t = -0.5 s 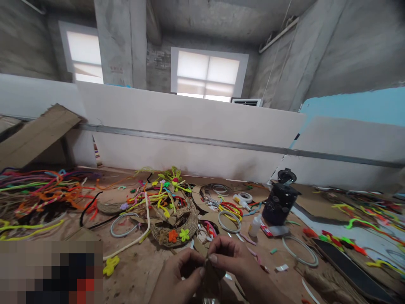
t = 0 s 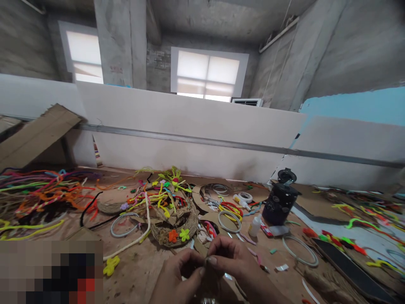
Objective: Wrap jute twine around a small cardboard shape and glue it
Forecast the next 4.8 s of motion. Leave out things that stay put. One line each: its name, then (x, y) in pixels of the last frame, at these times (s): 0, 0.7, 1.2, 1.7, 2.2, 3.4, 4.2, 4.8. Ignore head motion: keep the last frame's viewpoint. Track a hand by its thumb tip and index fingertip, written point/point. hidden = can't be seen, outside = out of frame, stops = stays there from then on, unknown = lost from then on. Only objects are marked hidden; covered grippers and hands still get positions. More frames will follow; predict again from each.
left hand: (206, 269)/(207, 273) (206, 268)/(209, 276) (202, 254)/(199, 257) (205, 262)/(201, 258) (197, 256)/(191, 257) (206, 263)/(204, 261) (204, 273)/(208, 278) (204, 269)/(206, 276)
right hand: (207, 260)/(211, 258) (202, 263)/(210, 260) (203, 260)/(205, 255) (198, 269)/(206, 262) (201, 276)/(208, 266) (211, 253)/(215, 258) (211, 262)/(213, 268) (213, 265)/(213, 268)

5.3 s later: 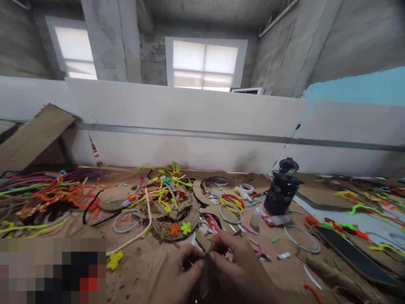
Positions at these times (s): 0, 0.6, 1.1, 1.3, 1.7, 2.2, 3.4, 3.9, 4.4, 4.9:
left hand: (206, 260)/(207, 266) (206, 255)/(204, 262) (207, 254)/(203, 261) (208, 250)/(202, 257) (207, 251)/(201, 257) (203, 258)/(204, 268) (198, 247)/(199, 255) (200, 252)/(200, 261) (202, 256)/(201, 265) (205, 260)/(209, 266)
right hand: (213, 256)/(214, 261) (211, 256)/(209, 260) (211, 258)/(210, 262) (211, 255)/(209, 258) (212, 257)/(212, 259) (210, 264)/(210, 266) (224, 255)/(221, 255) (221, 255)/(211, 251) (221, 259)/(221, 261) (219, 256)/(220, 259)

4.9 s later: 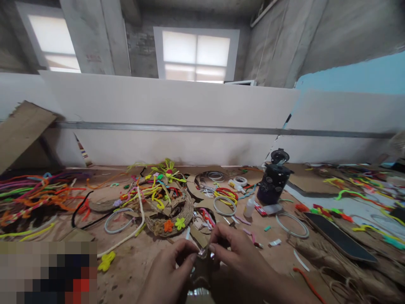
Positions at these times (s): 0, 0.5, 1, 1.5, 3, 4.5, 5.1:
left hand: (197, 254)/(201, 260) (204, 264)/(210, 263) (199, 267)/(208, 270) (200, 264)/(205, 265) (203, 252)/(196, 255) (201, 243)/(195, 252) (202, 246)/(197, 255)
right hand: (212, 249)/(213, 252) (210, 253)/(211, 257) (210, 255)/(209, 260) (210, 255)/(207, 261) (209, 251)/(203, 260) (214, 252)/(211, 246) (212, 247)/(210, 246)

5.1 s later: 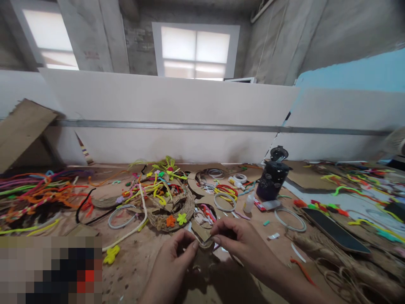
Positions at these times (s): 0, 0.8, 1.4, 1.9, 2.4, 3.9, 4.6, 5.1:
left hand: (204, 239)/(199, 248) (207, 253)/(205, 258) (211, 250)/(206, 259) (209, 253)/(205, 260) (207, 256)/(209, 256) unknown
right hand: (214, 239)/(212, 239) (214, 256)/(209, 251) (216, 245)/(214, 249) (216, 243)/(214, 248) (213, 248)/(211, 251) (215, 250)/(213, 254) stops

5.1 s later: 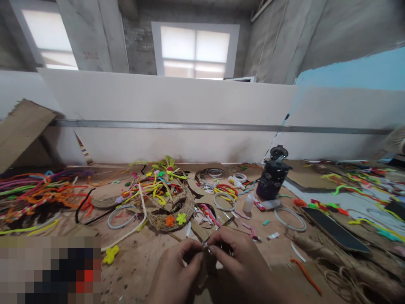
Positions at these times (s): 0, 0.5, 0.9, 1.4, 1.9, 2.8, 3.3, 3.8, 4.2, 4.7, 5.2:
left hand: (205, 251)/(209, 257) (204, 255)/(207, 257) (206, 256)/(206, 257) (202, 248)/(201, 254) (203, 243)/(198, 249) (205, 242)/(197, 253) (205, 243)/(198, 252) (204, 245)/(199, 253) (203, 249)/(200, 251) (203, 248)/(202, 252) (212, 252)/(209, 255)
right hand: (213, 249)/(209, 254) (212, 244)/(207, 253) (210, 250)/(206, 257) (213, 248)/(206, 249) (210, 248)/(207, 255) (215, 252)/(209, 259) (214, 247)/(206, 255) (215, 247)/(209, 258) (212, 253)/(208, 261) (214, 253)/(209, 240) (208, 258)/(210, 253)

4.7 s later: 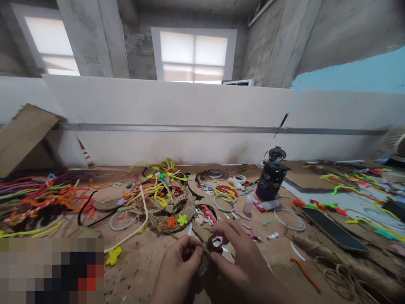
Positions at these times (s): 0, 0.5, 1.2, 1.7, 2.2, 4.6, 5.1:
small brown jute twine piece: (205, 253) (211, 250) (208, 253) (210, 253) (209, 257) (212, 261) (213, 263)
left hand: (205, 247)/(203, 251) (213, 251)/(210, 254) (209, 249)/(207, 253) (215, 251)/(209, 254) (203, 246)/(202, 249) unknown
right hand: (215, 252)/(210, 240) (210, 258)/(212, 253) (210, 256)/(213, 254) (208, 257)/(212, 254) (223, 269)/(214, 252) (219, 253)/(216, 259) (218, 254)/(215, 260)

